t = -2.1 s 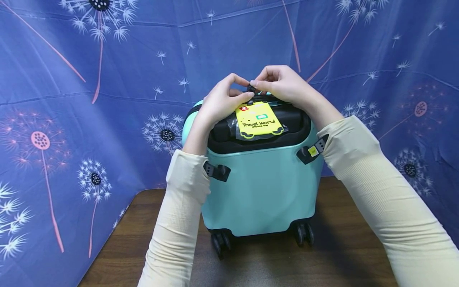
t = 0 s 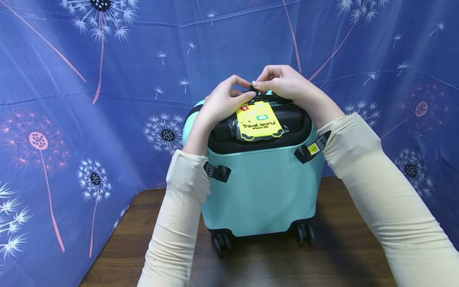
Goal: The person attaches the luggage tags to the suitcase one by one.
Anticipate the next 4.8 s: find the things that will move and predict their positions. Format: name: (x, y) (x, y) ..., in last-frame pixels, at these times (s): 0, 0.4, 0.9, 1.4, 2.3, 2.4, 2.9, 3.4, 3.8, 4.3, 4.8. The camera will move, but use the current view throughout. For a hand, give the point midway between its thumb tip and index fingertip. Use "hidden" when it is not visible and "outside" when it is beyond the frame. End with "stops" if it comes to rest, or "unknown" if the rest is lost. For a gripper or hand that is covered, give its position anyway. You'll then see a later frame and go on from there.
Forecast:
left hand: (257, 88) (256, 89) (257, 90) (257, 91) (256, 91) (256, 91) (256, 93) (258, 95) (253, 102) (263, 134) (253, 124)

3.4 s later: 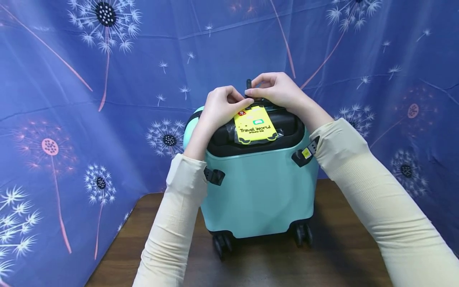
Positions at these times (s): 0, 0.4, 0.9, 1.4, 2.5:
left hand: (253, 101) (248, 107) (257, 136) (248, 127) (247, 131)

